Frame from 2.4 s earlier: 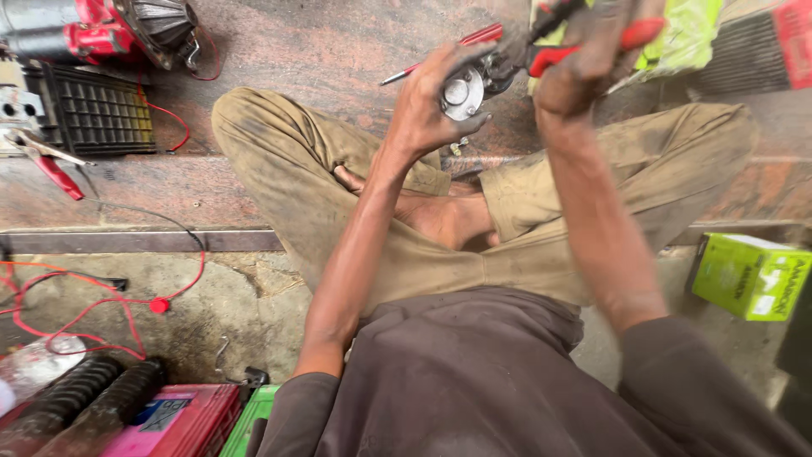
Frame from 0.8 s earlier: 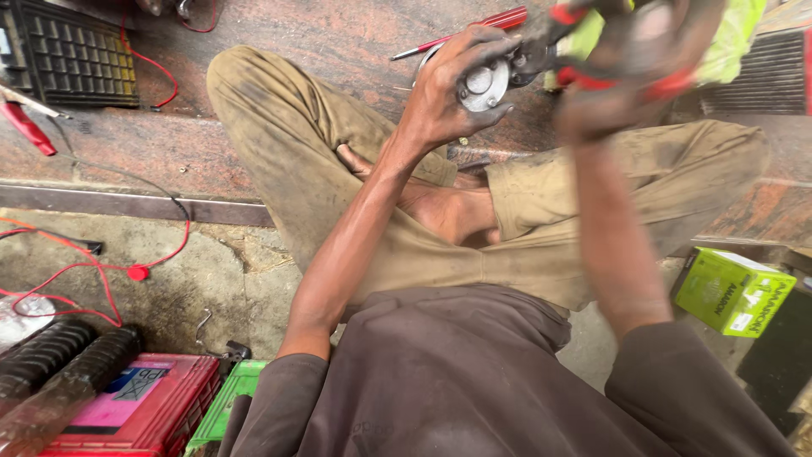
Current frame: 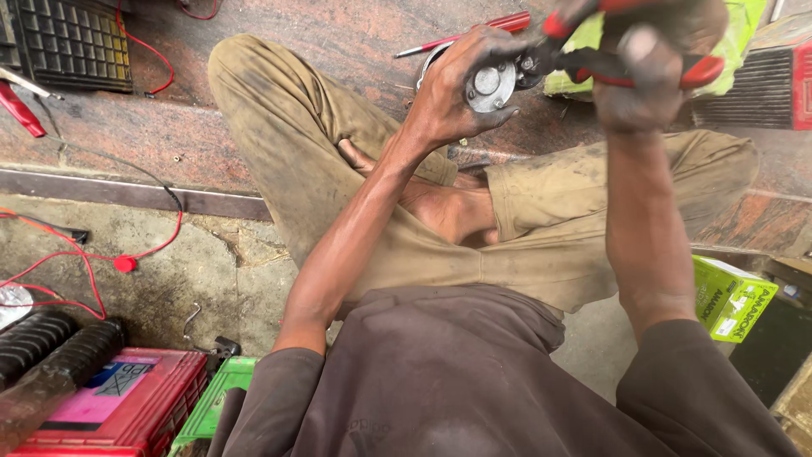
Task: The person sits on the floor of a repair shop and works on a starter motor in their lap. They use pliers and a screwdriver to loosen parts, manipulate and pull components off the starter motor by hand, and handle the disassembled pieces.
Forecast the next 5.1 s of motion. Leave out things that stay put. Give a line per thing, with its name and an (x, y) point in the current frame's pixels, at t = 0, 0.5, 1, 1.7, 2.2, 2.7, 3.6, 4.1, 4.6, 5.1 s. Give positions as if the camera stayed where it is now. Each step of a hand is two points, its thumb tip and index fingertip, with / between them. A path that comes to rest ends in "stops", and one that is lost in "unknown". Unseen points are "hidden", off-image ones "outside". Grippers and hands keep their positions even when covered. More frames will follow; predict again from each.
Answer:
red and black handled pliers: (584, 48) (595, 59) (583, 58) (583, 52) (583, 53) (582, 55) (584, 55) (575, 54) (587, 57) (567, 56)
right hand: (631, 45)/outside (663, 50)/outside (645, 48)/outside (629, 72)/outside (663, 35)/outside (661, 62)/outside (652, 35)/outside (648, 32)/outside (650, 50)/outside (630, 58)/outside

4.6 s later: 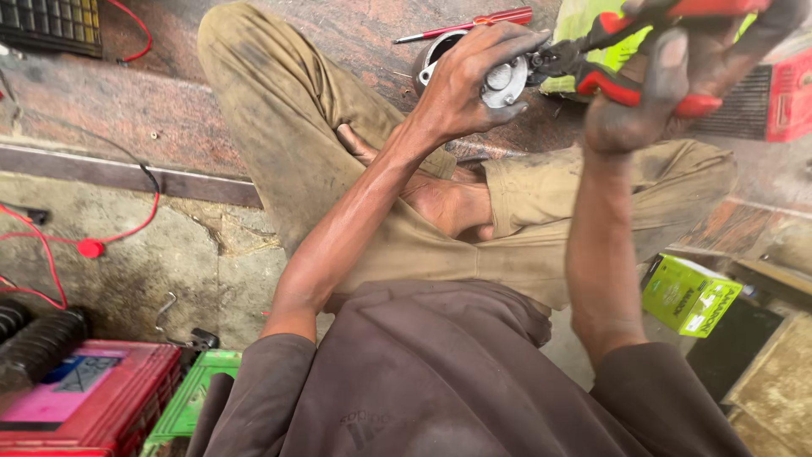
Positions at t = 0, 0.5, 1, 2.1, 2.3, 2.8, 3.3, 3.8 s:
right hand: (660, 53)/outside (645, 59)/outside (654, 70)/(690, 37) (672, 66)/outside (657, 66)/outside (669, 64)/(748, 12) (643, 69)/outside (659, 78)/(673, 19)

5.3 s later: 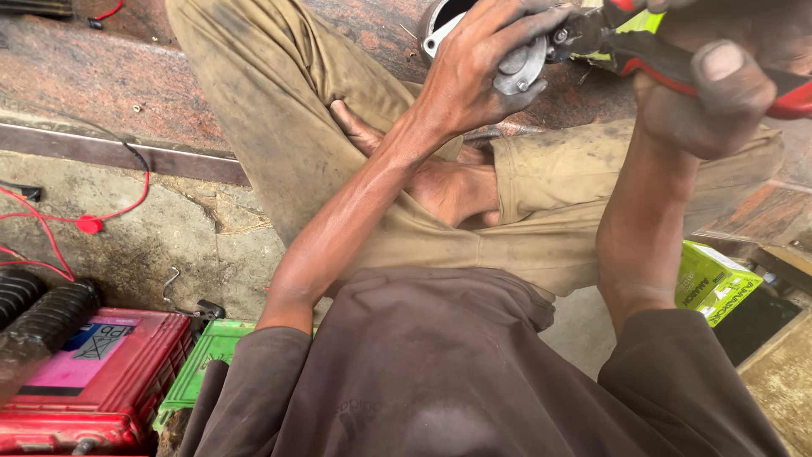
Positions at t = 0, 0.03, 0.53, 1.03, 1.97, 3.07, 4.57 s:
red and black handled pliers: (622, 36) (620, 36) (633, 45) (640, 30) (626, 65) hidden (618, 53)
left hand: (535, 82)/(559, 9) (536, 83)/(559, 10) (538, 81)/(567, 5) (539, 81)/(565, 10) (543, 78)/(524, 37) (544, 81)/(541, 22) (539, 75)/(555, 7)
right hand: (716, 69)/(746, 4) (711, 70)/(744, 9) (734, 60)/outside (755, 57)/(746, 73) (698, 52)/(727, 35) unknown

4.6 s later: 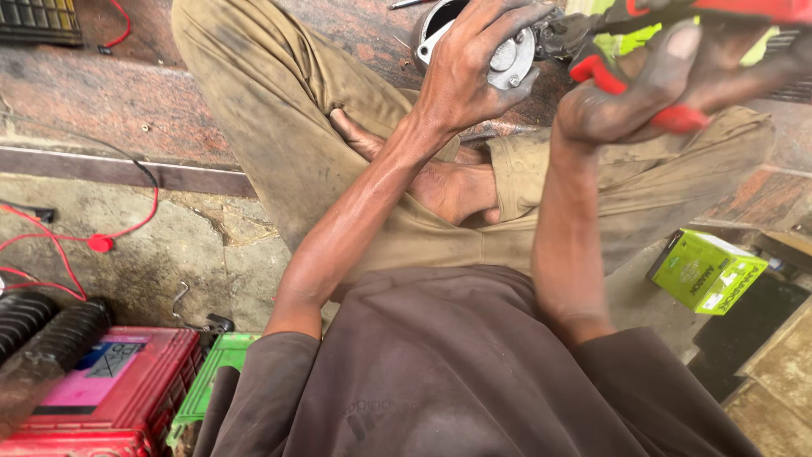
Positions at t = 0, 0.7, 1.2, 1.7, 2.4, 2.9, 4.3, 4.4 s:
red and black handled pliers: (604, 46) (619, 11) (609, 30) (611, 11) (605, 25) (610, 27) stops
left hand: (530, 73)/(540, 6) (520, 80)/(541, 2) (527, 72)/outside (532, 73)/(543, 3) (528, 75)/(545, 4) (534, 69)/outside stops
right hand: (707, 48)/outside (670, 25)/outside (683, 15)/outside (679, 30)/outside (675, 37)/outside (684, 45)/outside (686, 44)/outside (689, 50)/outside

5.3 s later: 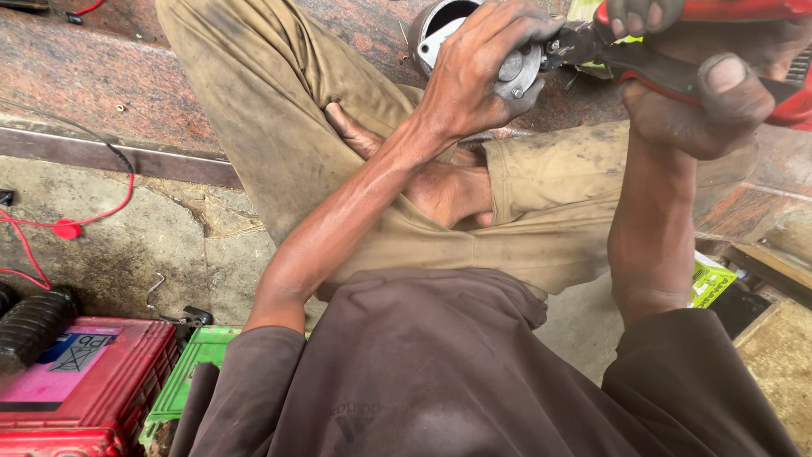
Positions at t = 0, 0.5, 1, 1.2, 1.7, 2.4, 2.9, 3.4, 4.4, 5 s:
silver and black starter motor: (518, 69) (517, 66) (511, 59) (517, 56) (518, 64) (510, 61) (514, 55) (508, 59) (508, 67) (480, 46)
red and black handled pliers: (622, 43) (630, 47) (637, 43) (628, 35) (608, 43) (610, 49) (617, 26) (615, 34) (612, 48) (733, 68)
left hand: (532, 81)/(550, 23) (533, 74)/(554, 10) (542, 97)/(563, 8) (538, 68)/outside (525, 48)/(575, 1) (514, 96)/outside (525, 75)/outside (515, 82)/outside (521, 91)/outside (503, 79)/outside
right hand: (712, 75)/(678, 7) (730, 61)/(755, 0) (776, 39)/(753, 63) (763, 33)/(802, 30) (666, 73)/(770, 31) (714, 62)/outside (657, 49)/(710, 13) (669, 56)/outside (683, 77)/outside (716, 42)/(757, 3)

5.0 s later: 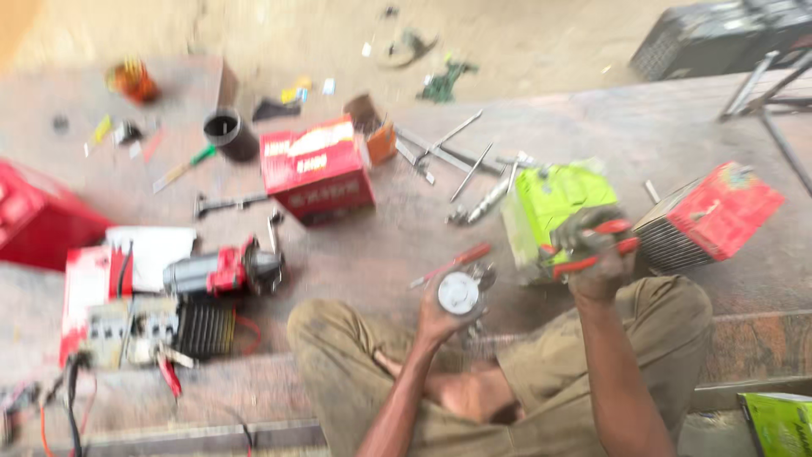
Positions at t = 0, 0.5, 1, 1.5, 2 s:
silver and black starter motor: (461, 294) (453, 289) (499, 278) (521, 224) (537, 216)
left hand: (484, 307)/(457, 264) (475, 297)/(454, 265) (507, 322)/(520, 289) (528, 229)/(491, 210) (552, 224)/(505, 194)
right hand: (562, 245)/(565, 226) (480, 261)/(489, 255) (552, 256)/(523, 244) (534, 249)/(551, 200) (547, 251)/(569, 206)

